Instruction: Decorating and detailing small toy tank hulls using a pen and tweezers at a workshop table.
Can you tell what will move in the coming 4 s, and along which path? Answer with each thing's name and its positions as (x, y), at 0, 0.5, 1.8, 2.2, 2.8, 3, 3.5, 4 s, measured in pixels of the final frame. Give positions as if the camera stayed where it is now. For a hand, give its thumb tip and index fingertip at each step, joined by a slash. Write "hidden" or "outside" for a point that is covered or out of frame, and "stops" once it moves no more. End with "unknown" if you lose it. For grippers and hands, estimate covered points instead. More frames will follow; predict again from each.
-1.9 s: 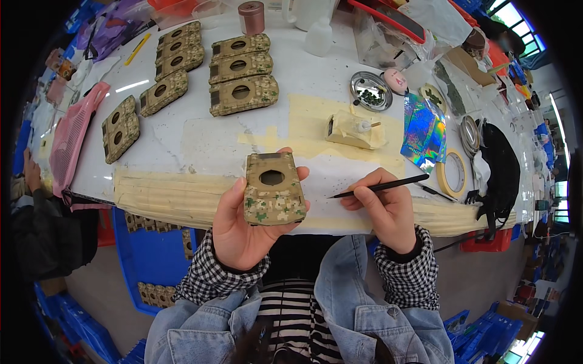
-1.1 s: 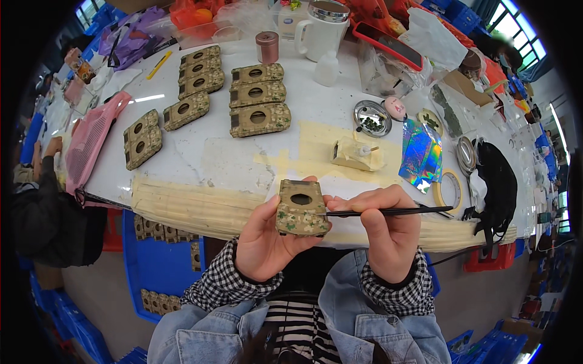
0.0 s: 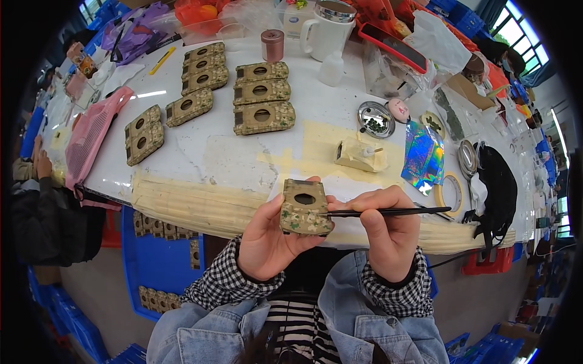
black tweezers: (384, 212) (384, 211) (385, 209) (386, 209) (388, 208) (417, 198) (397, 172) (402, 208)
thin glue applicator stick: (376, 150) (376, 150) (376, 150) (376, 150) (376, 150) (376, 150) (373, 148) (364, 204)

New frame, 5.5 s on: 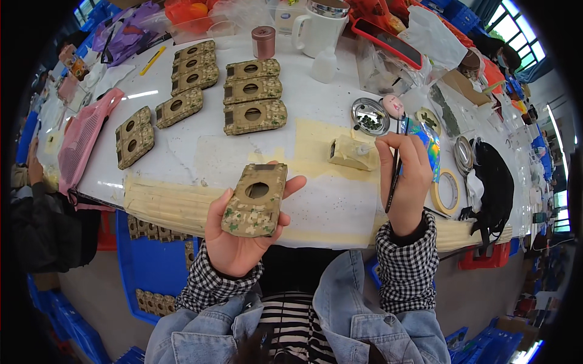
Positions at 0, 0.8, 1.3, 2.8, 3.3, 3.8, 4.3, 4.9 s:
camouflage toy tank hull: (255, 199) (243, 196) (246, 194) hidden (251, 199) (287, 212) (294, 213) (295, 213)
black tweezers: (397, 164) (364, 209) (356, 208) (357, 208) (369, 204) (381, 208) stops
left hand: (225, 184)/(272, 162) (209, 187)/(252, 157) (213, 184)/(254, 155) unknown
right hand: (381, 143)/(387, 140) (339, 207)/(335, 201) (331, 209)/(331, 207) (330, 210)/(331, 210) (345, 205)/(343, 204) (348, 216)/(341, 210) stops

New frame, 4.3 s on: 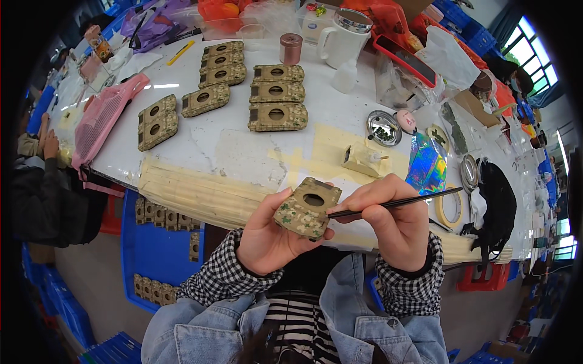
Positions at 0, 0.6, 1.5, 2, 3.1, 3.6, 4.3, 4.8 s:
camouflage toy tank hull: (308, 208) (308, 209) (306, 209) (306, 209) (305, 208) (304, 208) (219, 165) (206, 155)
black tweezers: (390, 204) (389, 205) (386, 204) (386, 206) (385, 207) (385, 206) (433, 212) (433, 213)
left hand: (282, 187)/(327, 189) (282, 188)/(326, 189) (282, 188)/(325, 190) (281, 188)/(325, 190) (280, 188)/(324, 190) (278, 187)/(322, 187) (228, 191)/(195, 146) (210, 180)/(194, 143)
right hand: (360, 210)/(353, 206) (357, 213)/(352, 206) (357, 211)/(351, 206) (354, 213)/(350, 207) (353, 215)/(348, 208) (358, 213)/(350, 203) (426, 195)/(421, 194) (429, 195)/(421, 196)

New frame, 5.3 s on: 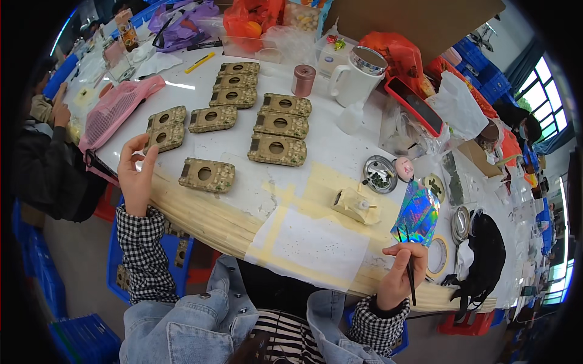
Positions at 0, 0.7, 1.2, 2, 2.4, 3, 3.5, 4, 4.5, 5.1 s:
camouflage toy tank hull: (166, 138) (168, 138) (188, 190) (304, 271) (261, 213) (271, 215) (284, 219) stops
black tweezers: (409, 264) (406, 267) (414, 271) (368, 294) (397, 238) (394, 230) (374, 264) (354, 256) (353, 254) (399, 241)
thin glue applicator stick: (371, 207) (371, 207) (371, 207) (371, 207) (371, 207) (374, 206) (336, 249) (321, 240) (318, 239) (379, 210)
left hand: (160, 153)/(150, 136) (171, 152)/(161, 143) (198, 214)/(175, 190) (295, 305)/(314, 235) (225, 207)/(271, 188) (243, 209)/(277, 189) (264, 219)/(294, 194) (268, 221)/(296, 197) unknown
right hand: (404, 249)/(400, 248) (401, 251)/(397, 250) (406, 274)/(403, 256) (306, 313)/(353, 291) (383, 218)/(392, 210) (382, 211)/(389, 206) (342, 251)/(351, 241) (328, 239)/(331, 234) (325, 238)/(328, 234) (390, 212)/(394, 211)

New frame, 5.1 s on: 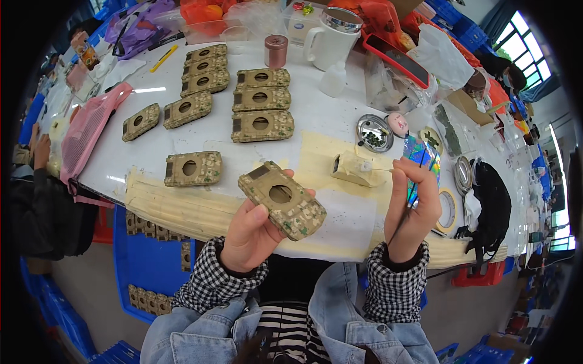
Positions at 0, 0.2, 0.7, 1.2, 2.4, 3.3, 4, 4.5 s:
camouflage toy tank hull: (282, 200) (279, 197) (281, 188) (273, 189) (275, 192) (274, 191) (274, 191) hidden
black tweezers: (409, 200) (396, 190) (412, 219) (360, 242) (356, 239) stops
left hand: (261, 205)/(284, 169) (255, 199)/(283, 169) (251, 185)/(281, 169) (235, 185)/(273, 164) stops
right hand: (395, 171)/(399, 169) (383, 168)/(390, 165) (417, 208)/(404, 168) (331, 244)/(332, 232) (328, 237)/(328, 229) stops

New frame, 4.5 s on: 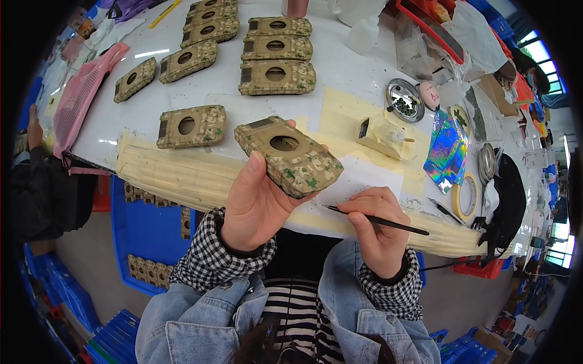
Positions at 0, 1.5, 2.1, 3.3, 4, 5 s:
camouflage toy tank hull: hidden (291, 154) (310, 165) (314, 167) stops
black tweezers: (376, 219) (424, 206) (427, 196) (407, 201) (407, 200) (409, 195)
right hand: (344, 215)/(344, 207) (403, 195)/(393, 189) (394, 194)/(385, 178) (361, 201)/(356, 180) (361, 201)/(356, 179) (367, 196)/(357, 179)

